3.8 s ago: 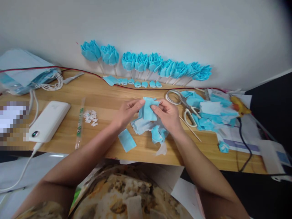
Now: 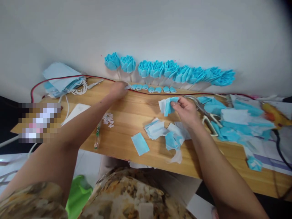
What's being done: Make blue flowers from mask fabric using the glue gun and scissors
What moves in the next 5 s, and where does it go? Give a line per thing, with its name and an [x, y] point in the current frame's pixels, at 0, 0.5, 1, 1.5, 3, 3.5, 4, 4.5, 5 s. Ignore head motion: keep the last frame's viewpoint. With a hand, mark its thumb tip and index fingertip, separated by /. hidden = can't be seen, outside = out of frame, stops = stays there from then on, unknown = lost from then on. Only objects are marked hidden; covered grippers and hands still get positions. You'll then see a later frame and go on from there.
stack of blue mask fabric squares: [168, 106] [161, 114] [162, 109] [163, 107] [158, 110] [162, 111] [160, 110] [163, 109] [165, 106]
small blue and white fabric square: [127, 87] [146, 100] hidden hidden hidden hidden hidden hidden hidden
left hand: [126, 89]/[127, 87] [143, 96]/[144, 98] [162, 105]/[160, 106] [167, 106]/[163, 98] [159, 100]/[158, 105] [162, 102]/[160, 106] [162, 102]/[159, 107] [165, 109]/[162, 104] [168, 104]/[163, 100]
right hand: [169, 102]/[170, 103] [165, 112]/[165, 112] [164, 106]/[164, 107] [164, 105]/[164, 104] [161, 109]/[165, 108] [165, 105]/[168, 105] [163, 109]/[165, 109] [166, 104]/[166, 97] [169, 101]/[169, 102]

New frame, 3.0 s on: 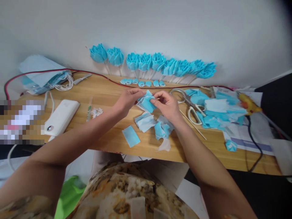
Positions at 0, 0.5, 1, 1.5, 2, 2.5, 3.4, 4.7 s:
stack of blue mask fabric squares: [147, 102] [150, 103] [148, 102] [152, 100] [153, 98] [152, 99] [150, 99] [132, 88]
left hand: [147, 92]/[146, 97] [149, 94]/[148, 98] [149, 94]/[147, 99] [153, 100]/[151, 96] [155, 95]/[151, 92] [148, 98]/[150, 99] [148, 99]/[147, 98] [128, 87]/[128, 90]
right hand: [149, 100]/[153, 99] [153, 96]/[156, 97] [151, 101]/[153, 100] [153, 95]/[154, 89] [156, 92]/[157, 93] [157, 94]/[155, 93] [152, 98]/[152, 97] [154, 96]/[151, 100]

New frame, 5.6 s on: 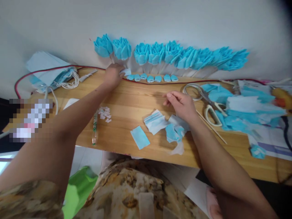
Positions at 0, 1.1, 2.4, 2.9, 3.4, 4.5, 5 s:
bunch of blue fabric scraps: [218, 94] [218, 94] hidden [251, 96] outside [268, 108] [268, 108]
left hand: [124, 72]/[124, 69] [151, 119]/[155, 110] [158, 125]/[162, 125] [157, 126]/[159, 127] [155, 130]/[160, 128] [145, 140]/[157, 135] [231, 137]/[228, 136]
right hand: [165, 93]/[162, 98] [169, 146]/[168, 124] unknown

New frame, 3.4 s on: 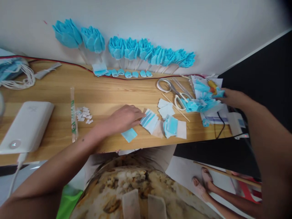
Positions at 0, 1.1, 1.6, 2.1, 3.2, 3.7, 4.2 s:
white-handled scissors: [179, 97] [179, 97] [180, 98] [214, 69] [182, 95] stops
bunch of blue fabric scraps: [219, 93] [208, 93] stops
left hand: [141, 121]/[144, 119] [134, 130]/[143, 124] [193, 116]/[191, 116] [198, 121]/[197, 121] [152, 169]/[165, 156] unknown

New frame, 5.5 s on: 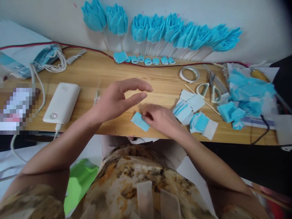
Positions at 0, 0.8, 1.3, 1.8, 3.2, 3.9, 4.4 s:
blue mask fabric rectangle: [141, 121] [150, 80] [151, 78] [145, 80] [145, 81] [147, 88] [149, 83]
left hand: [147, 94]/[149, 90] [151, 84]/[144, 90] [147, 82]/[146, 83] [143, 82]/[141, 76] [146, 84]/[144, 78] [150, 89]/[148, 76] [150, 84]/[150, 85]
right hand: [145, 114]/[145, 115] [150, 82]/[149, 73] [154, 86]/[155, 86] [148, 92]/[144, 91] [150, 88]/[150, 77] [155, 88]/[154, 92] [152, 84]/[153, 85]

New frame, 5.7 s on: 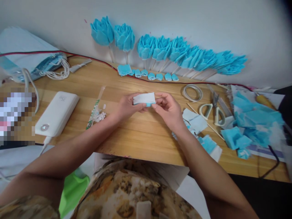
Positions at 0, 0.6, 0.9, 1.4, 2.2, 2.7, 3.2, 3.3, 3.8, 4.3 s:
blue mask fabric rectangle: [145, 99] [149, 98] [149, 98] [145, 96] [147, 98] [149, 99] [152, 100] [152, 100] [151, 106] [150, 107]
left hand: [151, 105]/[148, 98] [146, 97]/[144, 89] [151, 103]/[146, 106] [148, 100]/[144, 105] [152, 105]/[146, 110] [148, 104]/[145, 110] [151, 104]/[145, 108] [150, 105]/[145, 109] [149, 105]/[146, 107] [148, 104]/[147, 106]
right hand: [150, 105]/[153, 96] [149, 107]/[149, 97] [149, 107]/[150, 95] [158, 106]/[149, 103] [152, 105]/[153, 105] [151, 105]/[150, 98] [148, 107]/[152, 107] [148, 108]/[151, 107] [150, 105]/[152, 102] [153, 103]/[153, 98]

